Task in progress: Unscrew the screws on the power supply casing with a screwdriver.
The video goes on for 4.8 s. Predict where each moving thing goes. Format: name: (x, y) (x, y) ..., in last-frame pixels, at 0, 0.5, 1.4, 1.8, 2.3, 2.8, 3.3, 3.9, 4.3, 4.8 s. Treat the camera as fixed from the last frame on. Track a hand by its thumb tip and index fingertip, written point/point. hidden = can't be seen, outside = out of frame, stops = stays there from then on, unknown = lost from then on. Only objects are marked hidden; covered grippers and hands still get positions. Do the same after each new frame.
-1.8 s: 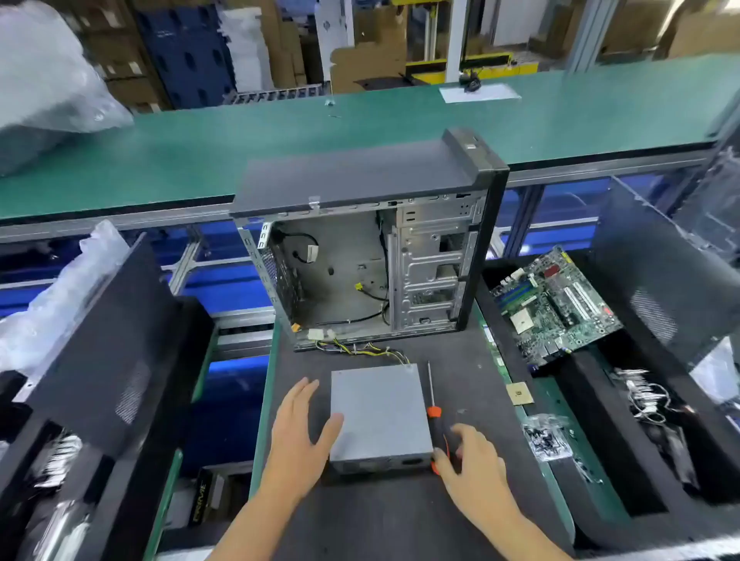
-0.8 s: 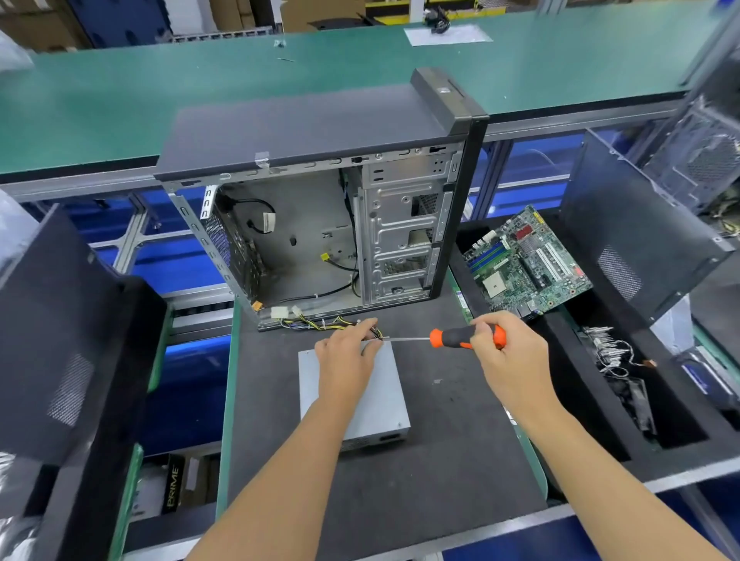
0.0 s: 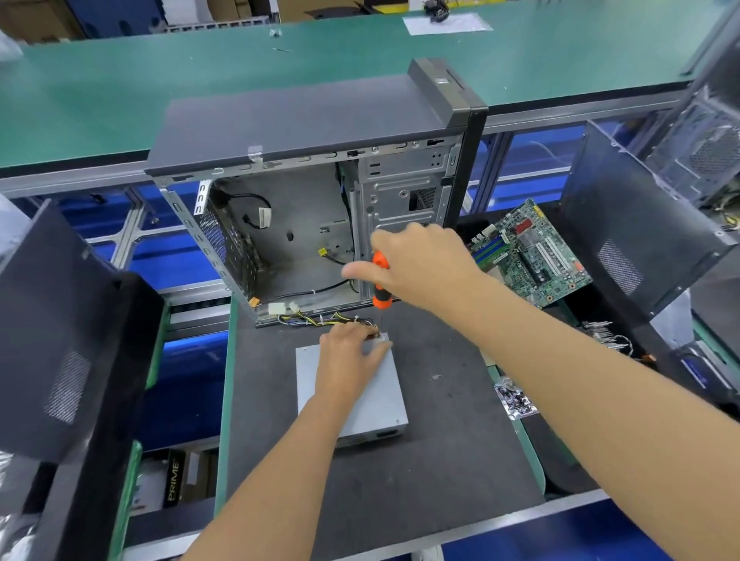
right hand: (342, 267)/(395, 256) (349, 270)/(365, 250) (341, 276)/(388, 265) (368, 260)/(381, 253) (365, 255)/(379, 245) (354, 253)/(390, 253) (378, 270)/(385, 253) (361, 286)/(368, 253) (371, 292)/(365, 265) (390, 293)/(386, 280)

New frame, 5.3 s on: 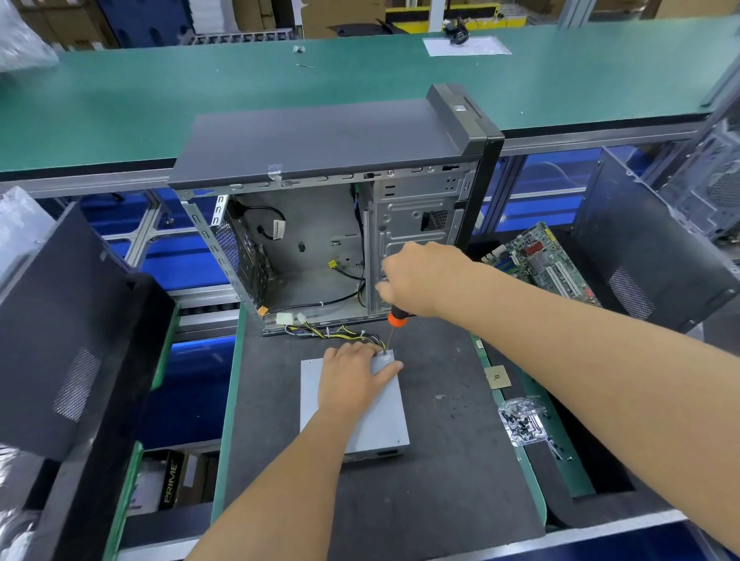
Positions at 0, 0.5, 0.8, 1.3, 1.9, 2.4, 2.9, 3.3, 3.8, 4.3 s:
right hand: (391, 282)/(391, 275) (383, 289)/(380, 271) (399, 281)/(369, 270) (383, 290)/(377, 272) (361, 319)/(387, 290) (371, 279)/(394, 265) (381, 278)/(394, 268) (391, 279)/(388, 266) (388, 287)/(373, 260) (375, 274)/(385, 256)

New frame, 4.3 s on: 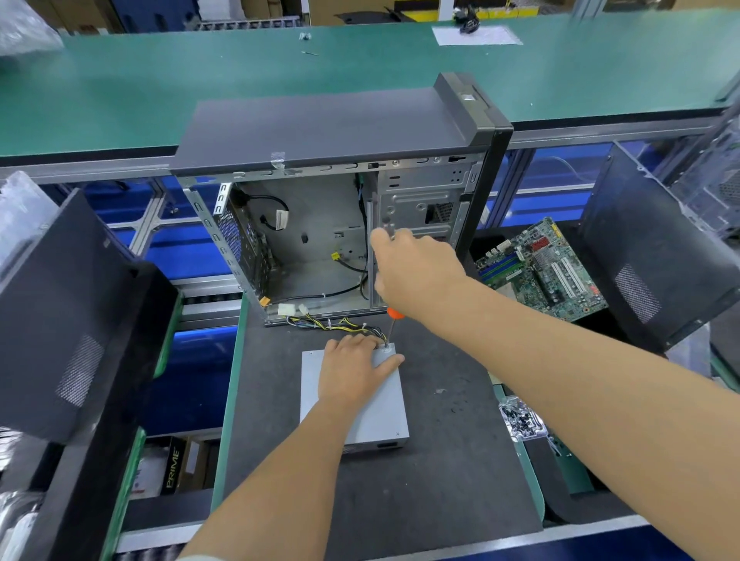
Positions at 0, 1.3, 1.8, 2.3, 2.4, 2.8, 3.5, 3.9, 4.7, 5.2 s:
right hand: (378, 267)/(388, 248) (378, 292)/(394, 258) (370, 303)/(388, 264) (371, 280)/(385, 264) (383, 276)/(390, 265) (397, 287)/(396, 265) (379, 279)/(383, 264) (391, 288)/(381, 264) (384, 286)/(390, 266) (368, 298)/(396, 269)

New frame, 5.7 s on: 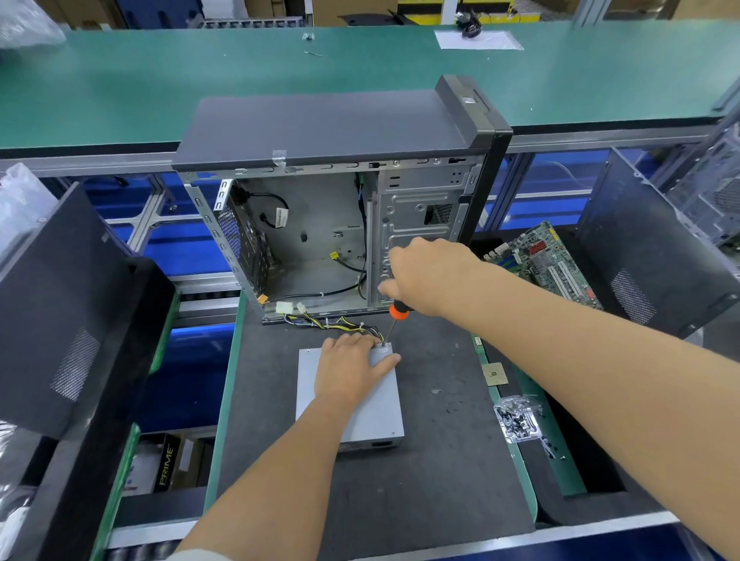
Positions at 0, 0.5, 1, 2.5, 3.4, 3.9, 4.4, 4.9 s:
orange and black screwdriver: (400, 309) (392, 308) (404, 310) (469, 328) (438, 295) (365, 320) (342, 318) (302, 309)
small casing screw: hidden hidden (385, 344) hidden (431, 408) stops
left hand: (396, 353)/(374, 347) (396, 353)/(375, 347) (394, 349)/(379, 338) (419, 392)/(427, 387) (349, 340)/(354, 338) (315, 359)/(313, 340) (310, 351)/(311, 343) (311, 351)/(311, 352)
right hand: (386, 280)/(404, 266) (394, 294)/(384, 270) (402, 281)/(414, 272) (479, 306)/(492, 309) (448, 271)/(465, 272) (369, 294)/(388, 299) (341, 298)/(363, 292) (267, 279)/(309, 263)

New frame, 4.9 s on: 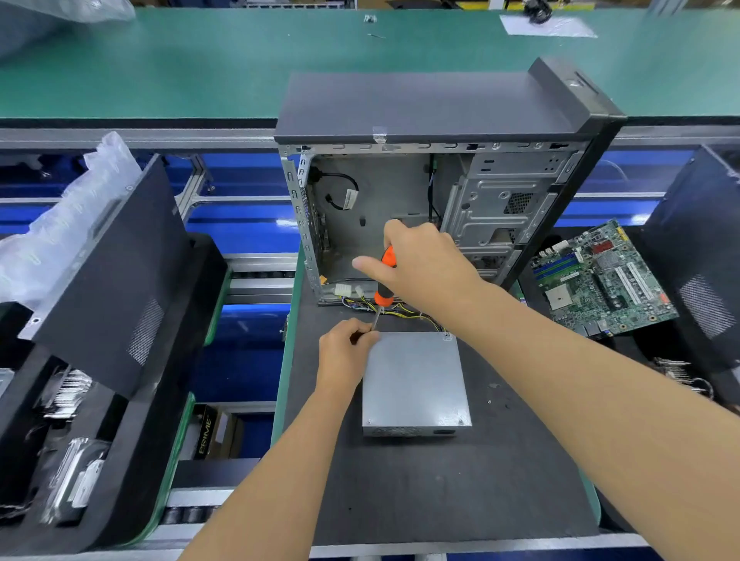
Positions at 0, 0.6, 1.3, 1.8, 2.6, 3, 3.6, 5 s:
left hand: (374, 334)/(374, 335) (377, 336)/(376, 325) (405, 340)/(377, 333) stops
right hand: (355, 257)/(393, 245) (344, 259)/(377, 247) (371, 276)/(375, 252) (348, 265)/(391, 241) (363, 280)/(368, 254) (376, 273)/(368, 255) (343, 258)/(384, 253) (366, 251)/(381, 243)

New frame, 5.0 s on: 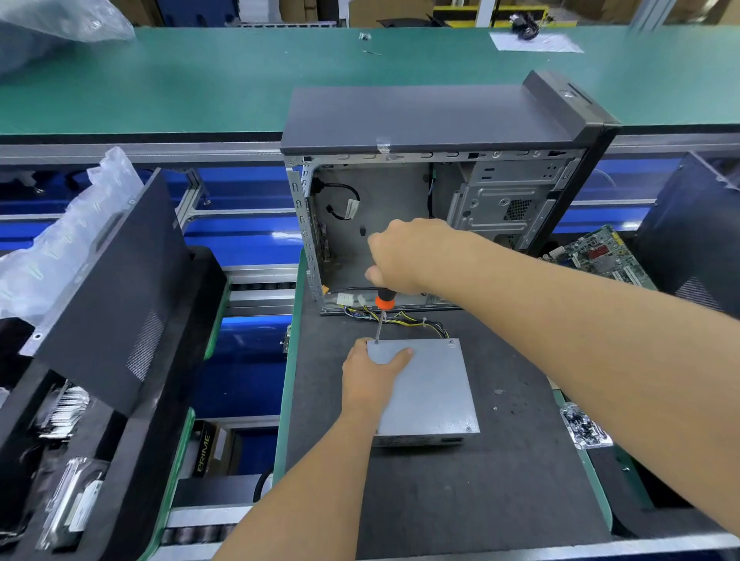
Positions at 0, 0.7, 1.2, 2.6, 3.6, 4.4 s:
right hand: (372, 259)/(386, 251) (362, 273)/(388, 252) (376, 292)/(380, 265) (366, 286)/(370, 260) (375, 274)/(389, 250) (380, 272)/(394, 251)

